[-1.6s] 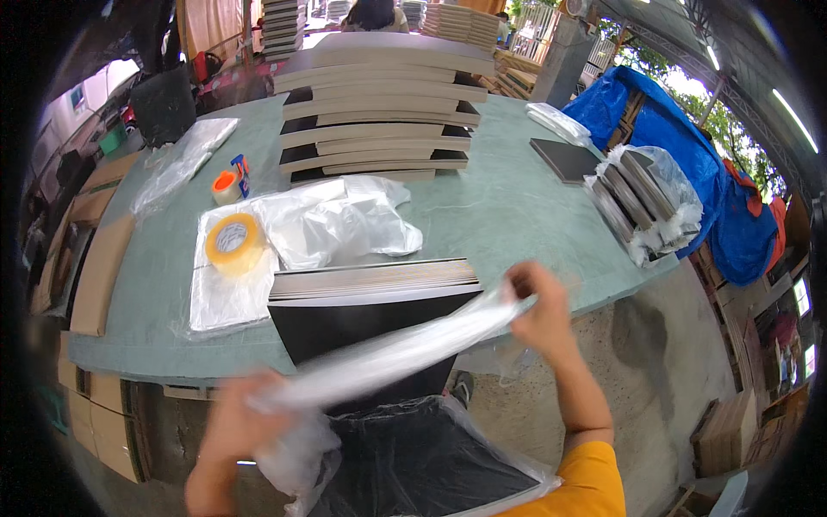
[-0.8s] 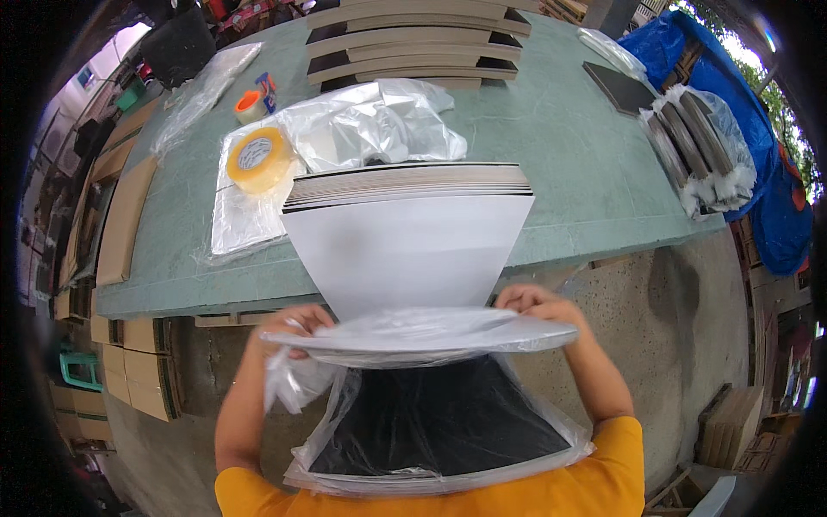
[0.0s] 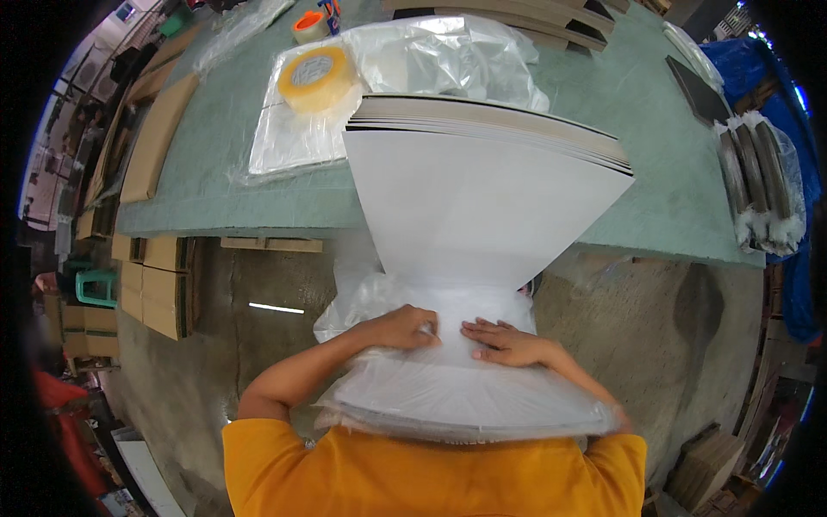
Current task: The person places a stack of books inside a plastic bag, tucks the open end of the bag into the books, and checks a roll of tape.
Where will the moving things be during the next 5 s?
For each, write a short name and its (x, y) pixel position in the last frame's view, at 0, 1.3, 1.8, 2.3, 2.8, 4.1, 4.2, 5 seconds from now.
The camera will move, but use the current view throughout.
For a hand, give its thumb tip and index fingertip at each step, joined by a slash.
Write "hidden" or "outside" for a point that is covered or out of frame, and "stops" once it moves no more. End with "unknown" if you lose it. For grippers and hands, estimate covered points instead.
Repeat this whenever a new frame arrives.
bunch of clear plastic bags: (355, 308) (473, 250) (363, 246) (352, 243) (453, 294) (327, 241) (327, 270) (354, 330)
stack of black and white boards: (459, 233) (497, 195) (497, 195) (497, 195) (497, 195) (477, 189) (474, 178) (454, 219)
left hand: (436, 342)/(434, 335) (512, 300)/(519, 255) (335, 212)/(344, 204) (286, 187)/(277, 187) (488, 294)/(495, 272) (319, 201)/(350, 148) (320, 234)/(338, 192) (393, 464)/(423, 457)
right hand: (476, 362)/(467, 333) (499, 281)/(504, 277) (563, 272)/(549, 275) (578, 269)/(572, 276) (512, 321)/(501, 290) (633, 255)/(637, 211) (639, 276)/(642, 241) (581, 457)/(523, 458)

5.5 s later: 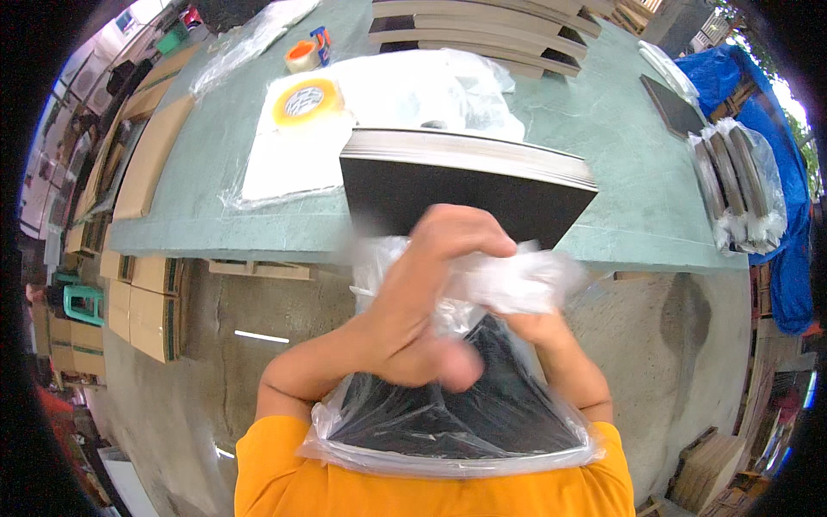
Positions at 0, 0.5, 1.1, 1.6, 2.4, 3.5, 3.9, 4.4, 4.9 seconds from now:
bunch of clear plastic bags: (478, 284) (425, 292) (448, 307) (469, 330) (417, 306) (321, 286) (463, 329) (384, 294) (323, 293)
stack of black and white boards: (465, 200) (465, 200) (465, 200) (465, 200) (465, 200) (465, 200) (465, 200) (465, 200) (452, 222)
left hand: (484, 319)/(474, 237) (410, 250)/(384, 200) (431, 263)/(428, 246) (506, 339)/(516, 257) (421, 261)/(411, 245) (483, 337)/(490, 314) (469, 307)/(476, 304) (376, 321)/(375, 314) (326, 220)/(357, 163)
right hand: (470, 310)/(471, 267) (510, 324)/(503, 280) (494, 333)/(479, 280) (503, 308)/(515, 315) (502, 285)/(500, 292) (598, 252)/(591, 201) (518, 381)/(484, 360) (559, 351)/(558, 324) (619, 250)/(606, 204)

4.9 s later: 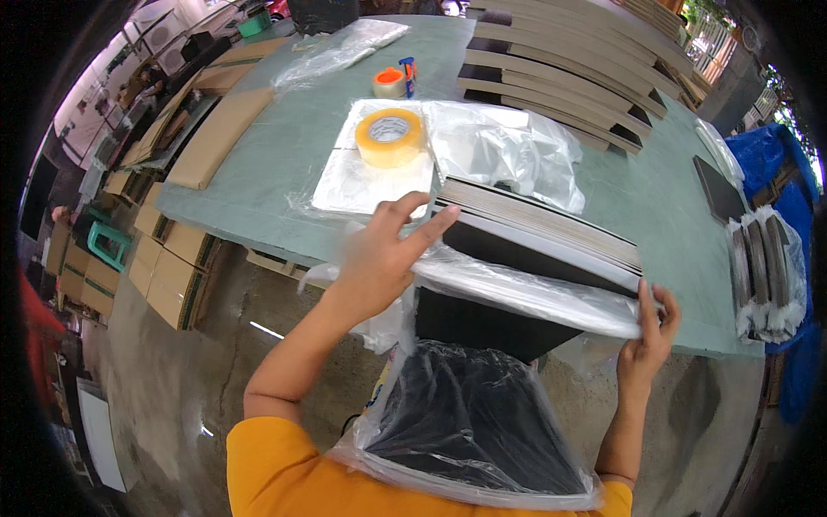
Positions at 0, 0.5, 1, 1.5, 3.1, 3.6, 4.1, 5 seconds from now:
bunch of clear plastic bags: (388, 317) (353, 346) (361, 353) (467, 328) (381, 297) (476, 313) (459, 306) (382, 303)
stack of black and white boards: (510, 278) (525, 287) (500, 297) (512, 271) stops
left hand: (405, 252)/(449, 211) (412, 339)/(422, 336) (453, 432)/(474, 426) (533, 338)/(544, 294) (313, 243)/(315, 239) (421, 276)/(408, 260) (525, 357)/(523, 341) (405, 358)/(405, 353)
right hand: (647, 329)/(646, 287) (534, 370)/(536, 367) (577, 455)/(544, 436) (497, 350)/(496, 330) (613, 342)/(610, 332) (582, 322)/(567, 343) (537, 352)/(541, 340) (558, 396)/(554, 393)

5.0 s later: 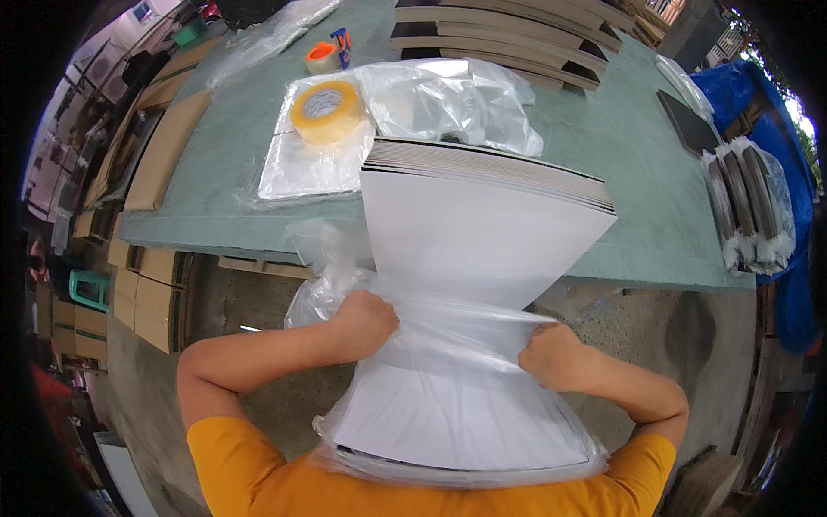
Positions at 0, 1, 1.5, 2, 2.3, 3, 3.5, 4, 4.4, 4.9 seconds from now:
bunch of clear plastic bags: (342, 284) (319, 349) (335, 333) (417, 325) (427, 281) (455, 301) (442, 281) (424, 301) (438, 327) (448, 300)
left hand: (378, 337)/(377, 332) (359, 317)/(378, 305) (364, 342)/(383, 325) (485, 283)/(475, 291) (410, 213)/(407, 238) (458, 293)/(452, 275) (333, 262)/(338, 234) (371, 268)/(371, 268) (445, 323)/(431, 320) (372, 263)/(364, 269)
right hand: (545, 352)/(540, 349) (546, 311)/(537, 297) (596, 359)/(567, 351) (453, 333)/(453, 328) (504, 350)/(482, 311) (522, 337)/(506, 315) (538, 304)/(532, 306) (545, 316)/(540, 314) (519, 330)/(519, 327) (559, 311)/(555, 314)

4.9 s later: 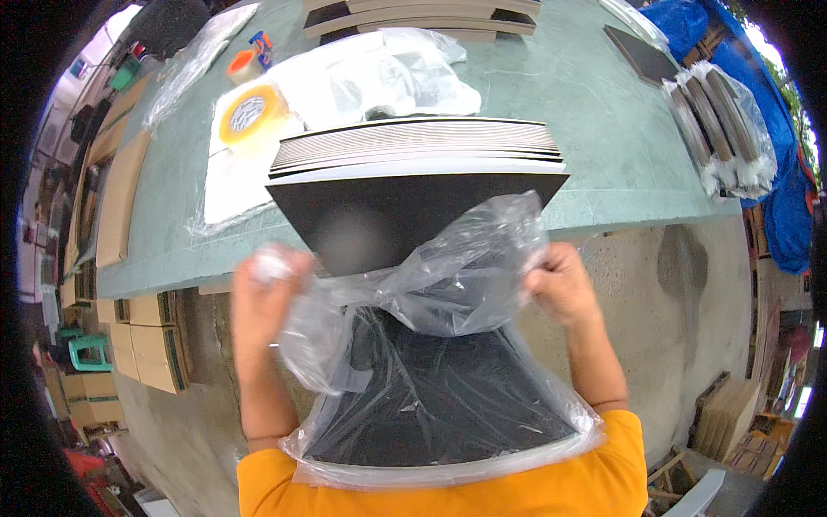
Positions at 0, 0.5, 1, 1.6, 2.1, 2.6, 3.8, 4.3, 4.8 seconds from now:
bunch of clear plastic bags: (394, 291) (328, 254) (322, 283) (442, 362) (455, 348) (418, 332) (297, 301) (311, 314) (312, 345)
stack of black and white boards: (413, 207) (413, 207) (413, 207) (413, 207) (413, 207) (413, 207) (418, 209) (422, 238) (404, 240)
left hand: (307, 269)/(303, 276) (245, 216)/(216, 210) (441, 311)/(441, 297) (483, 360)/(488, 288) (390, 355)/(399, 334) (392, 438)/(410, 429) (262, 246)/(278, 184) (335, 321)/(346, 313) (355, 472)/(379, 461)
right hand: (524, 279)/(522, 282) (482, 289)/(480, 290) (479, 354)/(462, 346) (491, 357)/(487, 341) (574, 385)/(551, 397) (506, 332)/(514, 322) (582, 235)/(572, 177) (508, 298)/(500, 296) (558, 434)/(515, 447)

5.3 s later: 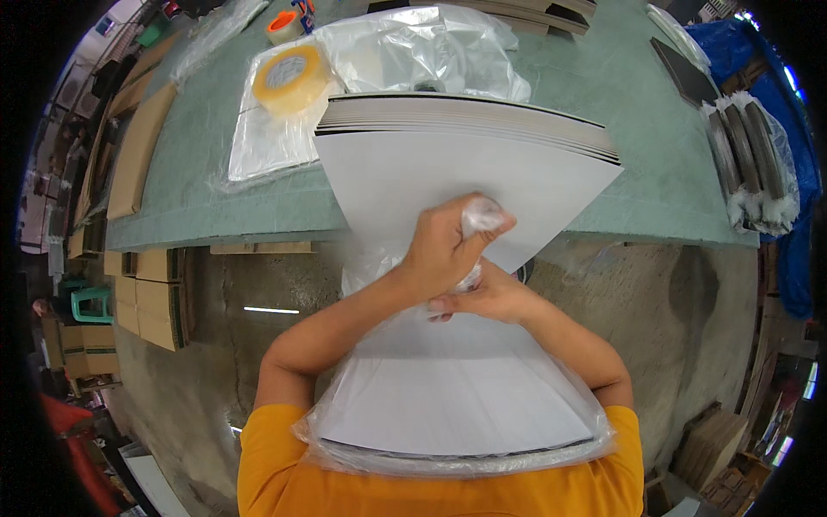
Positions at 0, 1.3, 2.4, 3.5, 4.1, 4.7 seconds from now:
bunch of clear plastic bags: (433, 265) (479, 262) (438, 255) (445, 270) (319, 281) (337, 304)
stack of black and white boards: (452, 187) (452, 187) (452, 187) (452, 187) (452, 188) (458, 209)
left hand: (496, 219)/(487, 228) (464, 279)/(446, 262) (373, 230)/(366, 229) (420, 353)/(427, 337) (270, 172)/(267, 126) (356, 288)/(367, 296)
right hand: (438, 303)/(426, 294) (538, 272)/(538, 267) (574, 236)/(559, 268) (532, 327)/(539, 308) (603, 228)/(602, 182) (559, 305)/(537, 291)

